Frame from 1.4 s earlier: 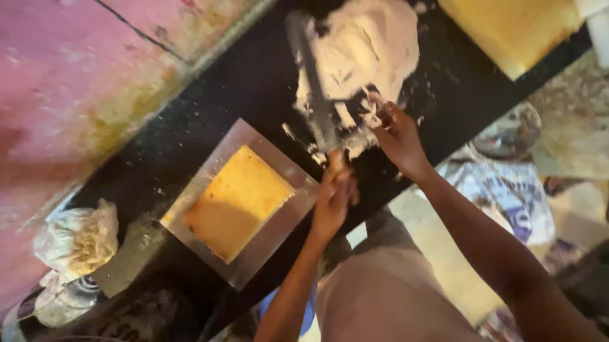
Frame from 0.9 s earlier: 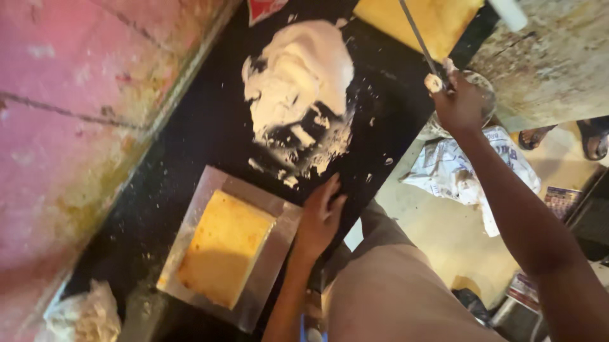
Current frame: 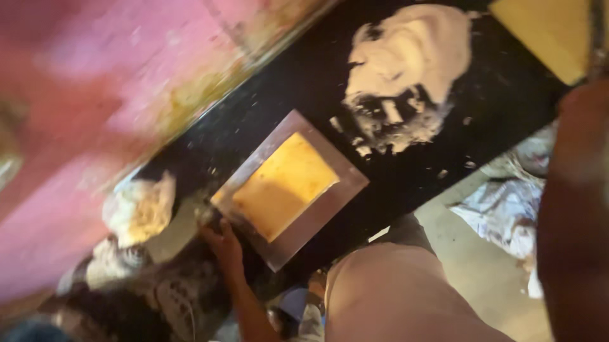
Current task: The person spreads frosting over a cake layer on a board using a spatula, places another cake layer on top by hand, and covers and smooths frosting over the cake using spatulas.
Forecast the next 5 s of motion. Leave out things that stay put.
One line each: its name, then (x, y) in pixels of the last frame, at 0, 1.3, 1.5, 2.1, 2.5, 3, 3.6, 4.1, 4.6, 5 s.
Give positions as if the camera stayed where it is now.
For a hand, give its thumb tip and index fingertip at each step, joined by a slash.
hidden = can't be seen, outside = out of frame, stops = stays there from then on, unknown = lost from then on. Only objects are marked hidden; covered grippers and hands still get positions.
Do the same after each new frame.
long metal spatula with wooden handle: (598, 48) hidden hidden hidden hidden hidden (458, 115) stops
rectangular yellow sponge cake layer: (285, 186) (285, 186) (285, 186) (285, 186) (285, 186) (266, 198) (264, 197) (258, 198) (268, 193) (267, 191)
left hand: (225, 220)/(199, 221) (193, 250)/(196, 221) (196, 248)/(200, 221) (200, 249)/(203, 222) (208, 244)/(205, 218) (209, 240)/(208, 215) (211, 241)/(205, 213) (211, 237)/(200, 213) (240, 229)/(231, 210) (224, 238)/(223, 212)
right hand: (548, 27)/(580, 10) (223, 230)/(225, 208) (233, 249)/(241, 226) (394, 138)/(409, 116) (318, 156)/(311, 149) (279, 166)/(278, 138) (277, 167)/(279, 137) (266, 176)/(260, 145) (272, 192)/(261, 173) (253, 214)/(240, 192)

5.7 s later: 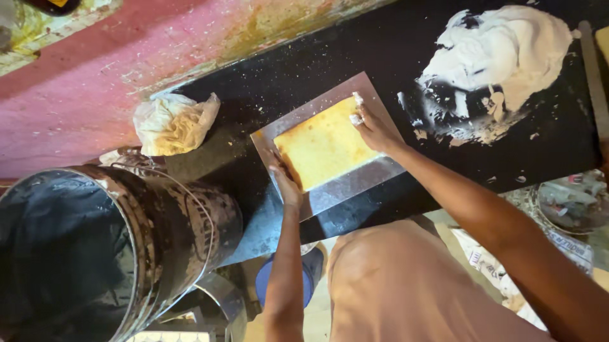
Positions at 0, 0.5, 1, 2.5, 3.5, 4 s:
long metal spatula with wooden handle: (598, 100) (598, 100) (598, 100) (601, 114) (541, 164) (576, 146)
red plastic scraper: hidden hidden hidden hidden (520, 130) (506, 166)
rectangular yellow sponge cake layer: (330, 143) (330, 148) (326, 141) (317, 128) stops
left hand: (272, 166)/(267, 149) (301, 152)/(280, 130) (324, 149)/(304, 125) (548, 190)/(545, 194) (468, 206)/(458, 220) (456, 211)/(464, 185)
right hand: (354, 120)/(358, 99) (348, 129)/(350, 98) (336, 141)/(334, 110) outside (517, 143)/(517, 137) (504, 169)/(504, 163)

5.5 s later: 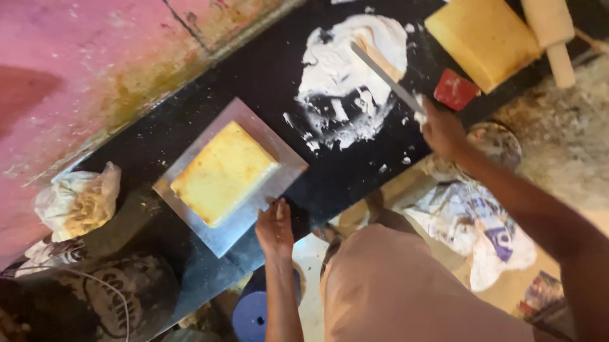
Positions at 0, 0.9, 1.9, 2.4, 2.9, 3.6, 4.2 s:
long metal spatula with wooden handle: (400, 91) (366, 114) (363, 115) (358, 104) (340, 92) (348, 111) (390, 98)
left hand: (259, 212)/(273, 202) (284, 179)/(275, 172) (270, 190)/(271, 188) (290, 176)/(288, 163) (288, 171)/(288, 157) (276, 205)/(275, 189) (219, 258)/(188, 270)
right hand: (425, 122)/(421, 102) (384, 138)/(378, 125) (386, 125)/(379, 124) (373, 123)/(369, 118) (351, 115)/(350, 111) (364, 117)/(355, 105) (401, 117)/(394, 107)

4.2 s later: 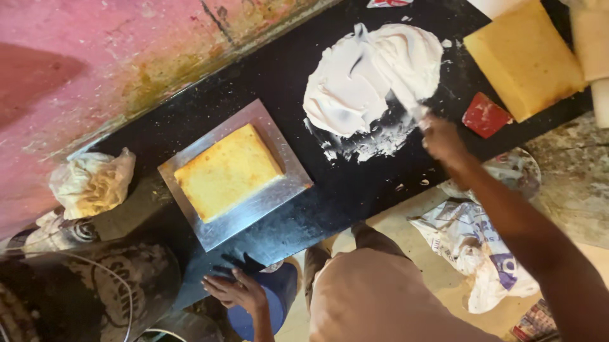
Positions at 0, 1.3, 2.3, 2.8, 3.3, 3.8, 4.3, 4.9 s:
long metal spatula with wooden handle: (415, 110) (344, 110) (260, 198) (262, 204) (258, 209) (265, 213) (259, 216) (380, 96)
left hand: (237, 267)/(207, 277) (222, 256)/(195, 253) (218, 253)/(200, 245) (214, 255)/(198, 245) (214, 254)/(199, 245) (217, 252)/(201, 242) (219, 246)/(203, 238) (220, 246)/(202, 238)
right hand: (425, 131)/(419, 120) (349, 130)/(349, 118) (278, 226)/(270, 212) (271, 229)/(270, 220) (266, 232)/(265, 220) (283, 238)/(277, 225) (282, 236)/(276, 222) (382, 109)/(383, 92)

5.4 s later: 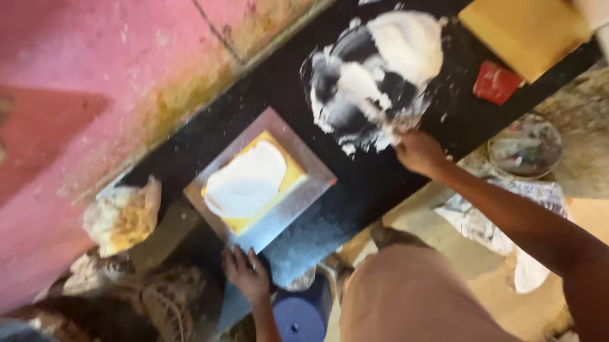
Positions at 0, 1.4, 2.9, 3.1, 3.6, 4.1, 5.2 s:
long metal spatula with wooden handle: (385, 122) (379, 128) (261, 231) (253, 232) (311, 190) (293, 221) (376, 108)
right hand: (404, 137)/(396, 121) (397, 151)/(392, 139) (273, 248)/(270, 240) (269, 251)/(263, 236) (322, 210)/(317, 199) (314, 235)/(305, 225) (389, 128)/(383, 114)

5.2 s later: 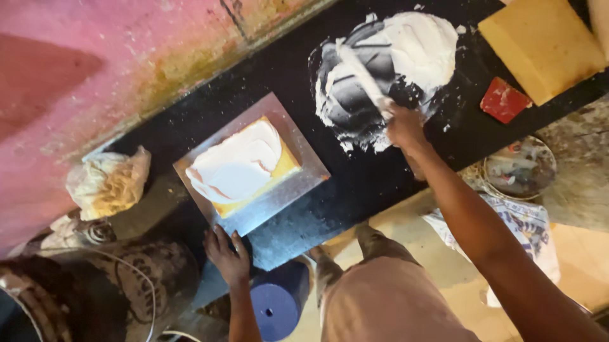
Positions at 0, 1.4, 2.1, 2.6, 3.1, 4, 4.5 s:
long metal spatula with wooden handle: (381, 103) (250, 239) (288, 216) (270, 195) (301, 178) (418, 111) (312, 176)
right hand: (392, 124)/(387, 110) (275, 265)/(271, 252) (302, 235)/(301, 224) (289, 213)/(283, 201) (309, 196)/(306, 186) (427, 128)/(423, 127) (324, 199)/(319, 186)

